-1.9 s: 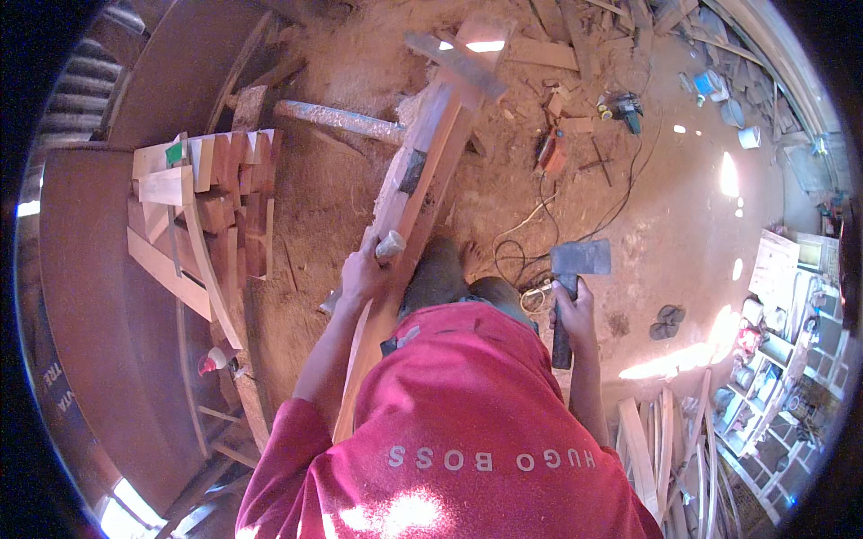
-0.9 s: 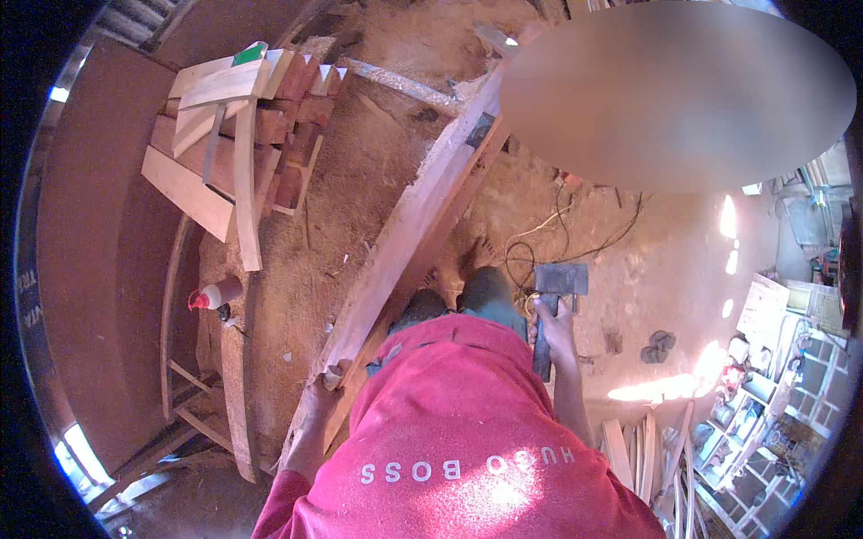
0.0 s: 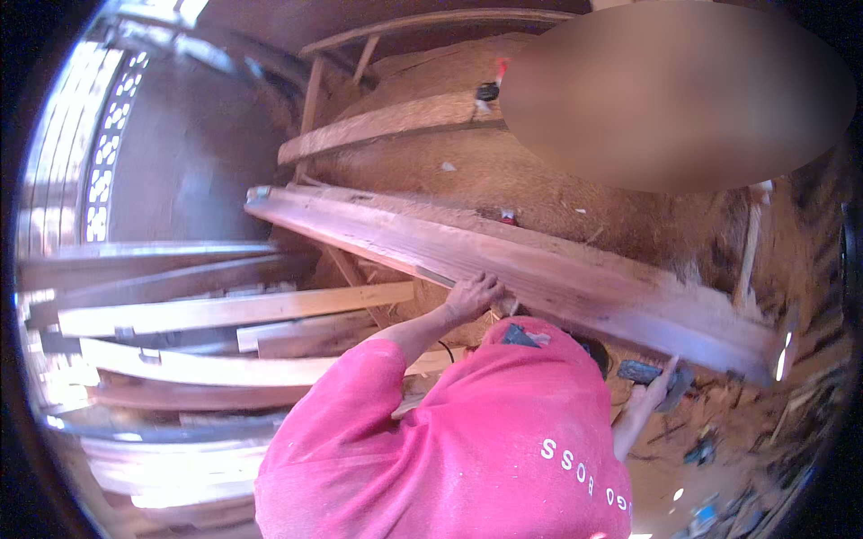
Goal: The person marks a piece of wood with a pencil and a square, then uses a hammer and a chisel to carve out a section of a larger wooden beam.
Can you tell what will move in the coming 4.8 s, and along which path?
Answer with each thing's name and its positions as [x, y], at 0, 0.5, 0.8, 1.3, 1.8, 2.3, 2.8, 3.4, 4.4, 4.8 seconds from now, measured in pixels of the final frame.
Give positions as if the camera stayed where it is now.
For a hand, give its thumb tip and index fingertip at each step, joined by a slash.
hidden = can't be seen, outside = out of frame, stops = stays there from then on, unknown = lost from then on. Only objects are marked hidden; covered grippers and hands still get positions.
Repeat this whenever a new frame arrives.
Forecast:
hatchet with dark handle: [665, 380] [653, 384] [647, 380] [670, 375] [665, 368] [675, 373] [653, 463] [623, 460] [733, 464] [732, 465]
wooden-handled chisel: [499, 307] [497, 292] [484, 288] [513, 288] [517, 289] [535, 280] [714, 324] [764, 325] [781, 407] [774, 419]
long reddish wooden beam: [519, 269] [592, 297] [622, 302] [630, 300] [633, 301] [664, 306] [734, 337] stops
left hand: [492, 303]/[500, 289] [479, 306]/[514, 280] [467, 305]/[506, 274] [494, 302]/[528, 270] [508, 296]/[535, 268] [532, 291]/[558, 265] [707, 326]/[723, 322] [755, 338]/[758, 330] [769, 417]/[773, 407] [767, 422]/[776, 414]
right hand: [676, 362]/[672, 361] [653, 367]/[653, 372] [648, 358]/[643, 367] [669, 353]/[662, 367] [662, 346]/[659, 361] [676, 354]/[670, 362] [658, 449]/[654, 450] [634, 447]/[627, 448] [740, 434]/[731, 445] [740, 434]/[730, 445]

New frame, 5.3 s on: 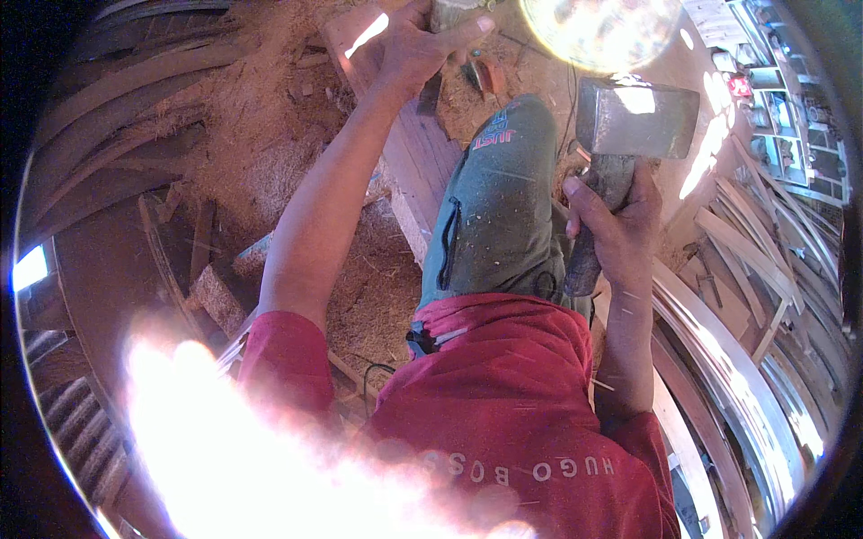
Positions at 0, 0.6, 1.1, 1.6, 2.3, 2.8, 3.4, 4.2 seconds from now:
hatchet with dark handle: [628, 141] [615, 118] [605, 119] [591, 103] [490, 23] [525, 12] [524, 16] outside
wooden-handled chisel: [454, 13] [440, 27] [440, 29] [447, 35] [438, 51] [438, 26] [445, 32] [431, 47]
left hand: [472, 21]/[429, 16] [459, 43]/[442, 32] [456, 49]/[424, 34] [471, 55]/[455, 42] [473, 60]/[456, 42] [462, 48]/[438, 26] [472, 44]/[467, 39] [461, 62]/[443, 42]
right hand: [571, 180]/[590, 159] [560, 152]/[575, 133] [554, 155]/[565, 139] [546, 132]/[560, 121] [508, 74]/[522, 41] [535, 60]/[540, 43] [540, 65]/[548, 53] [505, 60]/[517, 13]

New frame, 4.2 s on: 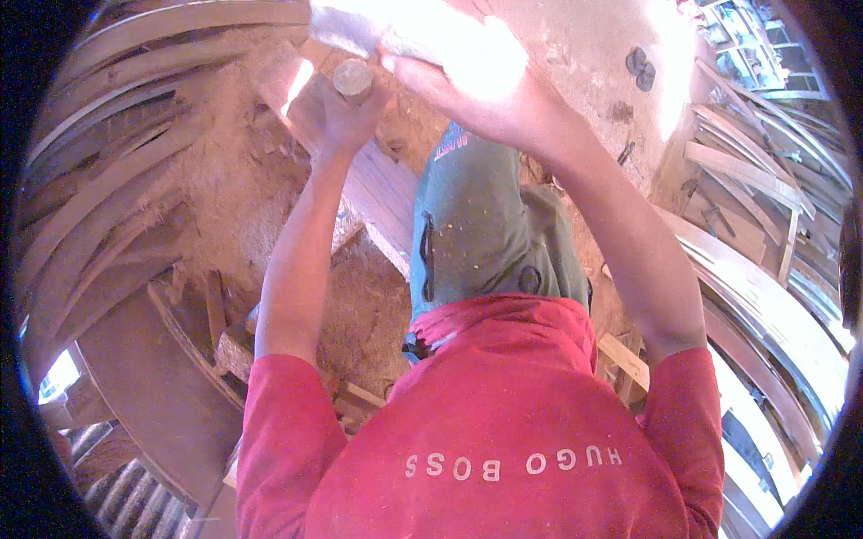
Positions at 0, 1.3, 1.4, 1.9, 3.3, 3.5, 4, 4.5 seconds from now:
hatchet with dark handle: [367, 27] [393, 34] [394, 28] [378, 35] [443, 36] [433, 40] [415, 47] [413, 51]
wooden-handled chisel: [353, 81] [362, 82] [362, 78] [346, 89] [349, 80] [345, 88] [355, 91] [361, 97]
left hand: [384, 86]/[364, 72] [395, 80]/[380, 71] [395, 82]/[379, 73] [381, 91]/[346, 70] [376, 85]/[365, 84] [374, 87]/[362, 87] [384, 91]/[353, 75] [399, 96]/[343, 79]
right hand: [399, 80]/[396, 30] [425, 80]/[433, 50] [427, 80]/[435, 48] [429, 85]/[432, 47] [468, 88]/[475, 50] [459, 95]/[463, 52] [443, 95]/[453, 50] [439, 99]/[452, 57]

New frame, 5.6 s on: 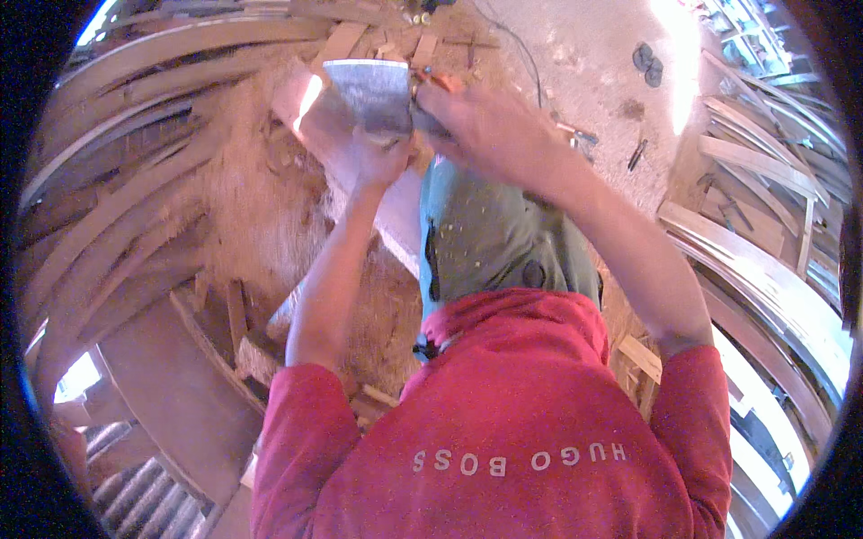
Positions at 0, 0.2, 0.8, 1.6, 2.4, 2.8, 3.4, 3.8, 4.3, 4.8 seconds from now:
hatchet with dark handle: [380, 98] [383, 75] [392, 107] [391, 60] [403, 74] [412, 79] [387, 61] [367, 53] stops
wooden-handled chisel: [383, 139] [364, 121] [378, 147] [359, 102] [368, 119] [360, 114] [346, 97] [344, 110] [335, 106] [355, 111]
left hand: [412, 120]/[357, 92] [397, 112]/[348, 90] [396, 139]/[367, 90] [391, 96]/[371, 85] [401, 116]/[362, 82] [394, 111]/[370, 95] [389, 92]/[369, 76] [375, 100]/[353, 86] [375, 96]/[357, 90] [383, 98]/[371, 93]
right hand: [439, 133]/[436, 102] [429, 123]/[425, 83] [440, 142]/[448, 116] [422, 103]/[437, 77] [432, 120]/[439, 88] [447, 128]/[456, 98] [416, 108]/[425, 73] [401, 106]/[409, 72] [388, 107]/[401, 77] [408, 106]/[420, 75]

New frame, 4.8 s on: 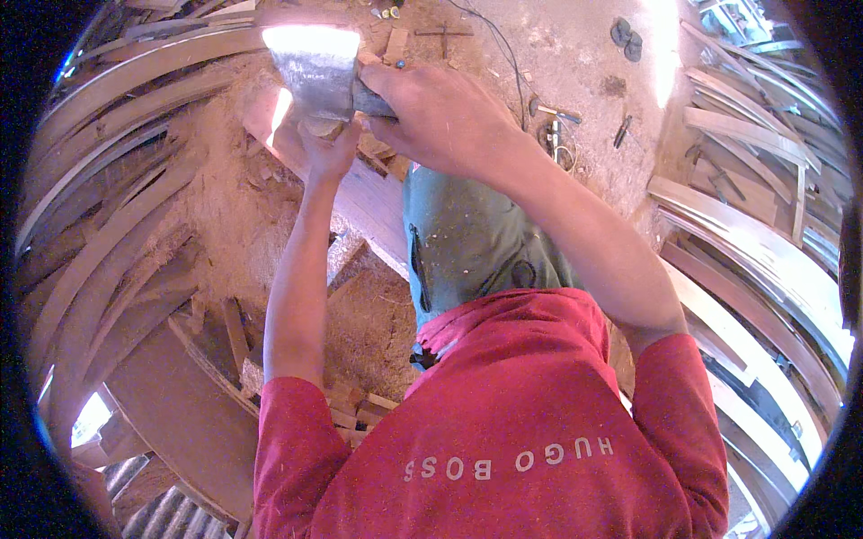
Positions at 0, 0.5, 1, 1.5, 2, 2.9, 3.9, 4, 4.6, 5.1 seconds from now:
hatchet with dark handle: [324, 77] [329, 107] [477, 51] [564, 133] [572, 94] [597, 114] [597, 123] [595, 126] [597, 136] [600, 134]
wooden-handled chisel: [324, 127] [335, 128] [348, 131] [528, 167] [545, 118] [568, 142] [583, 154] [583, 156] stops
long reddish wooden beam: [376, 218] [376, 218] [376, 218] [376, 218] [376, 218] [464, 276] [477, 299] [471, 294] [461, 285] [457, 281]
left hand: [351, 109]/[339, 106] [361, 127]/[317, 99] [393, 101]/[384, 97] [550, 149]/[541, 151] [441, 223]/[418, 231] [587, 347]/[546, 373] [572, 379]/[550, 391] [568, 380]/[548, 394] [585, 388]/[562, 392] [574, 372]/[543, 383]
right hand: [374, 122]/[385, 86] [383, 150]/[392, 119] [445, 116]/[467, 86] [560, 168]/[556, 152] [572, 130]/[571, 121] [603, 142]/[602, 134] [605, 151]/[604, 142] [602, 155]/[600, 146] [598, 165]/[599, 158] [602, 165]/[600, 153]

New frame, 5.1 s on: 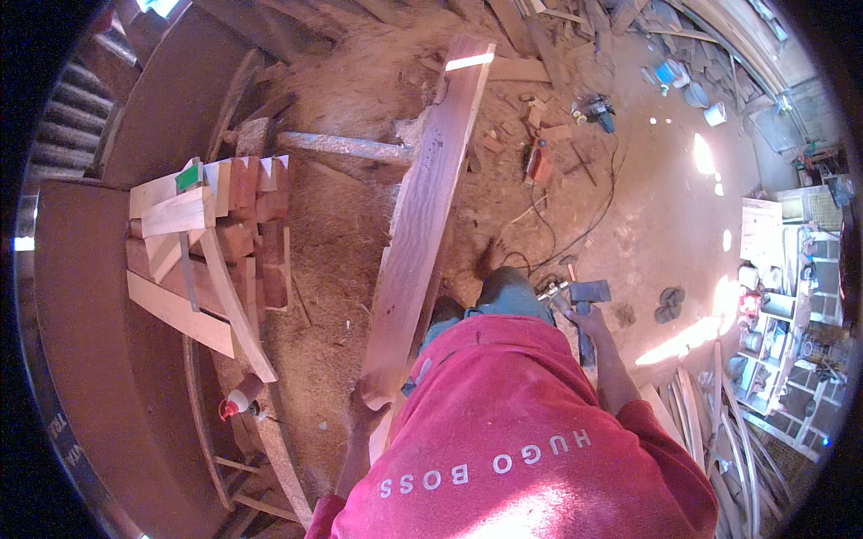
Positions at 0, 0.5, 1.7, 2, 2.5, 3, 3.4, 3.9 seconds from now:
hatchet with dark handle: [587, 299] [598, 261] [599, 138] [586, 101] [561, 71] [566, 64] [562, 61] [560, 62]
wooden-handled chisel: [560, 302] [571, 264] [432, 63] [496, 58] [474, 56] [484, 48] [487, 40] [486, 38]
long reddish wooden beam: [415, 253] [427, 154] stops
left hand: [391, 403]/[366, 382] [438, 264]/[426, 252] [454, 50]/[443, 50] [503, 52]/[491, 53] [480, 50]/[469, 55] [490, 51]/[475, 49] [493, 41]/[479, 38] [492, 39]/[479, 37]
right hand: [566, 314]/[573, 310] [578, 274]/[584, 272] [581, 157]/[589, 156] [572, 129]/[579, 120] [553, 102]/[557, 93] [554, 98]/[563, 89] [551, 94]/[557, 82] [552, 95]/[555, 82]

